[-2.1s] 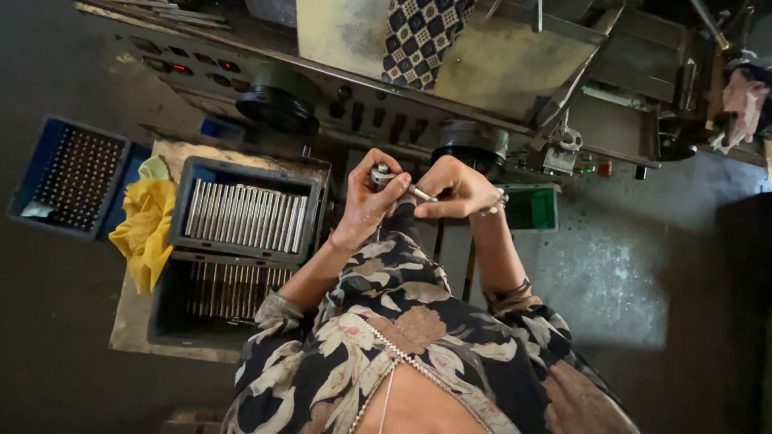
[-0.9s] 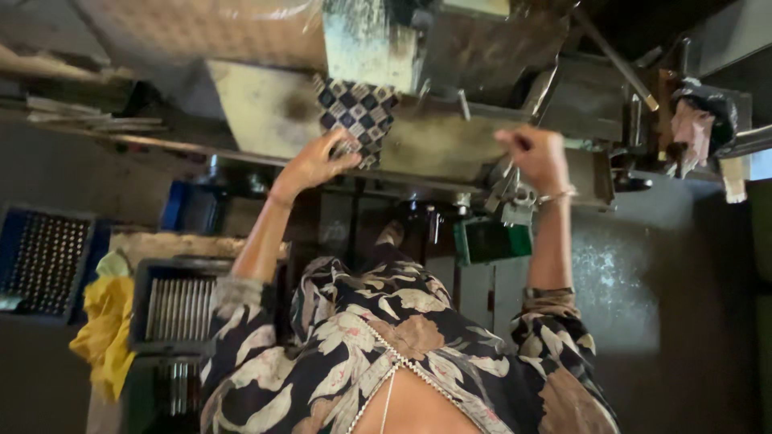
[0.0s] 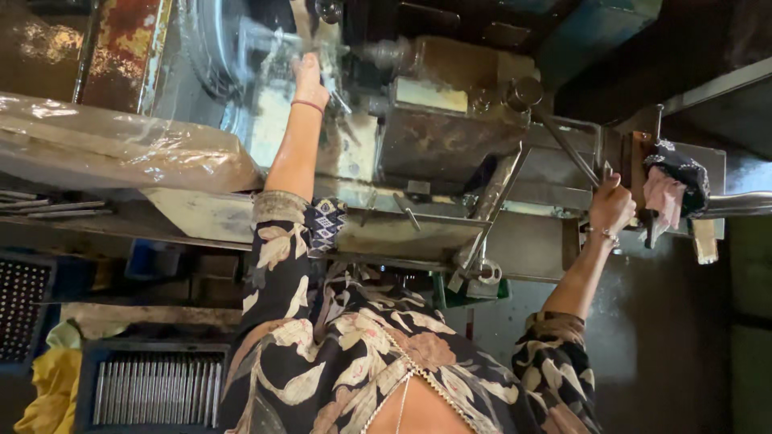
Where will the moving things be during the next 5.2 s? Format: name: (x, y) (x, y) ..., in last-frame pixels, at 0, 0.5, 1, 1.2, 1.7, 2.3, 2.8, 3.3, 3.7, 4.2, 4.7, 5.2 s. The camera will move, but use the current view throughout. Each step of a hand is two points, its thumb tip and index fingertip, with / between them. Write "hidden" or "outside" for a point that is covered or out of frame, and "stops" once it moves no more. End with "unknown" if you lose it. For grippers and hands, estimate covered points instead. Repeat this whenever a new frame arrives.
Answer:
steel rod: (337, 96) (333, 84) (347, 47) (339, 51) (311, 46) hidden hidden hidden hidden hidden hidden hidden
steel rod: hidden (316, 51) (330, 44) (324, 51) (299, 51) (318, 43) (249, 272) (343, 276) (387, 263) (389, 267) (389, 267) (350, 277)
ring-shaped metal driving clamp: hidden hidden hidden (307, 32) (279, 38) hidden hidden hidden hidden hidden hidden hidden
ring-shaped metal driving clamp: hidden (283, 35) (294, 23) (287, 34) (264, 47) (252, 157) (239, 271) (362, 273) (408, 262) (409, 266) (407, 265) (405, 272)
L-shaped hex key: (607, 171) (608, 169) hidden hidden hidden hidden (525, 241) stops
left hand: (313, 46)/(304, 37) (322, 44)/(310, 38) (336, 33)/(317, 22) (328, 37)/(310, 31) (301, 36)/(276, 33) (303, 17)/(293, 24) (266, 274)/(264, 264) (360, 277)/(358, 275) (409, 263)/(413, 252) (411, 264)/(413, 249) (410, 268)/(411, 259) (406, 274)/(408, 259)
right hand: (618, 168)/(608, 188) (620, 171)/(610, 191) (624, 172)/(613, 188) (624, 170)/(612, 184) (614, 175)/(604, 192) (529, 232)/(529, 232) (505, 283)/(506, 279) (423, 272)/(414, 276) (433, 246)/(423, 244) (422, 259)/(421, 257) (444, 256)/(437, 250) (448, 238)/(435, 234)

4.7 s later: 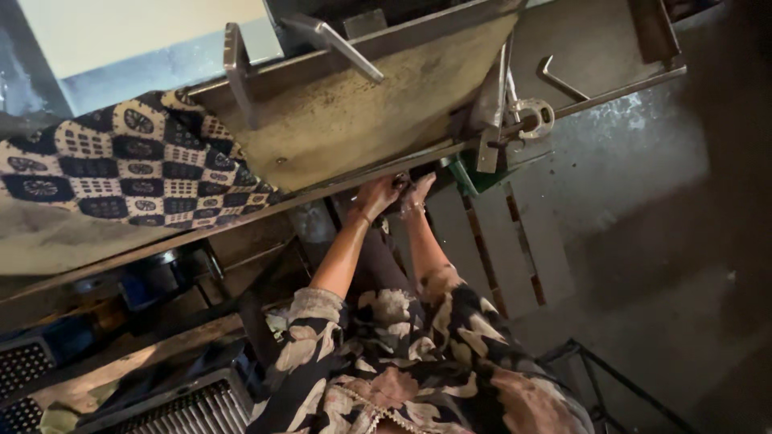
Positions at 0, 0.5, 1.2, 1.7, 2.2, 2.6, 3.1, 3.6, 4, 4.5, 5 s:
steel rod: (380, 190) (325, 241) (228, 333) (161, 404) outside outside outside outside outside outside outside
ring-shaped metal driving clamp: (401, 182) (400, 190) (243, 276) (212, 295) (135, 384) outside outside outside (188, 430) (273, 375) (275, 385)
L-shaped hex key: (560, 82) (560, 82) (560, 82) (515, 123) (350, 182) (163, 400) (133, 427) (146, 399) (256, 362) (327, 329) (322, 345)
left hand: (404, 184)/(404, 173) (402, 192)/(399, 173) (256, 276)/(242, 273) (222, 296)/(212, 292) (148, 364)/(156, 375) outside outside (181, 409)/(192, 405) (245, 387)/(244, 376) outside outside
right hand: (441, 156)/(431, 150) (434, 136)/(417, 135) (479, 193)/(483, 191) (508, 136)/(514, 121) (351, 219)/(344, 223) (142, 428)/(166, 428) outside outside (214, 430)/(213, 416) (296, 380)/(297, 367) (298, 389)/(299, 377)

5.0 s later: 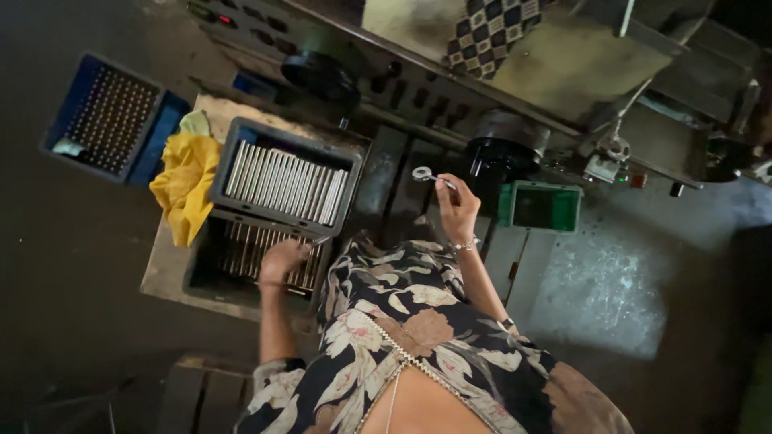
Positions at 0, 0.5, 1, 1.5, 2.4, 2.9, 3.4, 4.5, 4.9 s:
steel rod: (310, 245) (407, 155) (442, 180) (422, 185) (485, 164) (494, 150) (482, 180) (431, 110) (389, 65)
ring-shaped metal driving clamp: (422, 174) (437, 141) (447, 177) (446, 153) (492, 158) (499, 145) (510, 144) (454, 70) (394, 62)
L-shaped hex key: (448, 184) (471, 157) (470, 165) (468, 172) (517, 196) (531, 171) (528, 149) (512, 102) (603, 96)
left hand: (318, 242)/(314, 246) (416, 153)/(416, 154) (454, 194)/(456, 165) (462, 158)/(454, 160) (513, 169)/(505, 168) (523, 157)/(513, 158) (516, 135)/(509, 147) (455, 68)/(448, 76) (406, 73)/(391, 56)
right hand: (439, 184)/(442, 179) (464, 157)/(461, 150) (478, 166)/(463, 175) (462, 178)/(480, 175) (517, 219)/(514, 219) (530, 192)/(527, 204) (526, 154)/(542, 169) (509, 104)/(518, 114) (595, 76)/(601, 96)

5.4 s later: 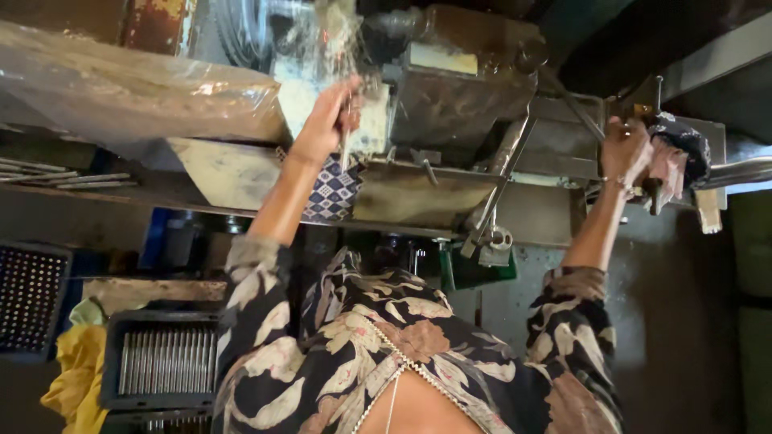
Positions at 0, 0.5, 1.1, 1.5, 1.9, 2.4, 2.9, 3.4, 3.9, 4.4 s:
steel rod: hidden hidden hidden hidden (331, 11) (334, 26) (341, 9) (318, 16) (317, 11) (326, 11)
steel rod: (346, 135) (347, 49) (352, 71) (351, 66) (351, 60) (353, 47) (361, 10) (331, 9) (327, 3) outside
ring-shaped metal driving clamp: hidden hidden hidden hidden (297, 5) outside outside (287, 11) (282, 11) outside
ring-shaped metal driving clamp: (355, 92) hidden hidden hidden hidden hidden outside outside outside hidden
left hand: (348, 89)/(351, 94) outside (326, 1)/(317, 6) (324, 5)/(327, 7) (327, 9)/(321, 1) (343, 3)/outside (346, 1)/outside (326, 4)/outside outside outside/(316, 5)
right hand: (612, 122)/(617, 131) (620, 111)/(614, 136) (630, 113)/(621, 135) (630, 116)/(620, 136) (628, 118)/(618, 140) (632, 111)/(624, 131) (634, 108)/(623, 129) (632, 111)/(623, 132) (616, 122)/(613, 139) (581, 213)/(574, 222)

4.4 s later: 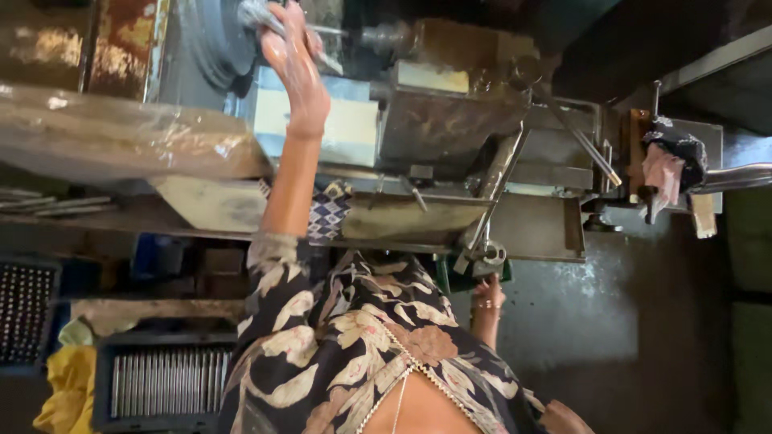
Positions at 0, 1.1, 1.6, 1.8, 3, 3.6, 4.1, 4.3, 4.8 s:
steel rod: (304, 42) (285, 276) (334, 325) (330, 325) (137, 426) outside (106, 428) (187, 398) (188, 428)
ring-shaped metal driving clamp: (253, 13) (266, 251) hidden hidden (172, 357) (150, 395) (148, 357) (154, 337) (290, 340)
L-shaped hex key: hidden hidden hidden hidden hidden (180, 350) (185, 350) (214, 331) (329, 342)
flat metal snap gauge: (416, 195) (416, 212) (357, 302) (357, 324) (414, 221) stops
left hand: (292, 23)/(293, 35) (247, 246)/(257, 224) (320, 276)/(318, 274) (289, 276)/(292, 284) (185, 347)/(190, 355) (158, 372)/(159, 387) (169, 345)/(185, 342) (232, 338)/(229, 347) (229, 375)/(230, 366)
right hand: (570, 241)/(563, 250) (416, 213)/(412, 217) (359, 284)/(362, 289) (361, 306)/(366, 306) (303, 271)/(308, 276) (186, 351)/(181, 355) (167, 359)/(167, 345) (196, 339)/(191, 321) (321, 342)/(318, 332)

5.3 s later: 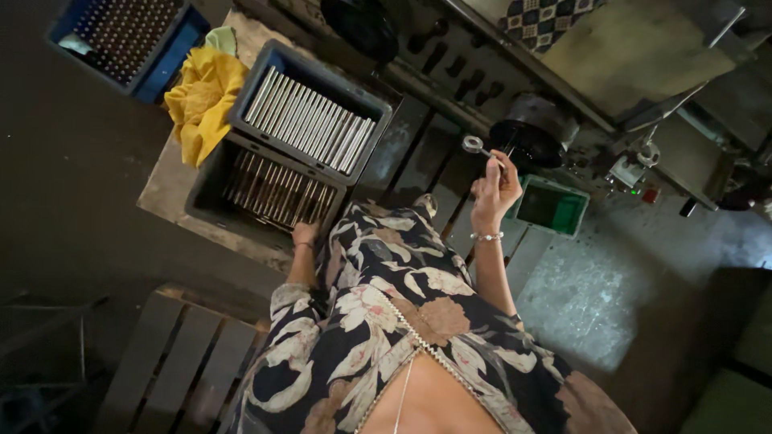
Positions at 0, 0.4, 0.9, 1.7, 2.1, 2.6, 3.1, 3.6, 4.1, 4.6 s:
steel rod: hidden (311, 185) (392, 120) (439, 136) (448, 131) (520, 118) (591, 88) (570, 97) (502, 118) (506, 43)
ring-shaped metal driving clamp: (473, 145) (456, 146) (424, 115) (441, 131) (449, 127) (523, 114) (598, 83) (577, 91) (509, 112) (509, 41)
L-shaped hex key: (497, 159) (482, 160) (455, 131) (470, 142) (477, 135) (543, 137) (625, 117) (627, 122) (541, 146) (706, 109)
left hand: (325, 212)/(313, 222) (314, 189)/(302, 202) (401, 126)/(403, 132) (455, 144)/(447, 118) (473, 140)/(463, 125) (551, 122)/(539, 115) (623, 94)/(611, 92) (602, 102)/(589, 97) (534, 122)/(523, 118) (517, 62)/(513, 38)
right hand: (494, 161)/(493, 154) (477, 159)/(476, 153) (451, 134)/(450, 123) (482, 147)/(469, 142) (489, 136)/(476, 150) (540, 140)/(543, 137) (620, 128)/(613, 134) (625, 141)/(652, 141) (537, 164)/(552, 164) (685, 94)/(694, 119)

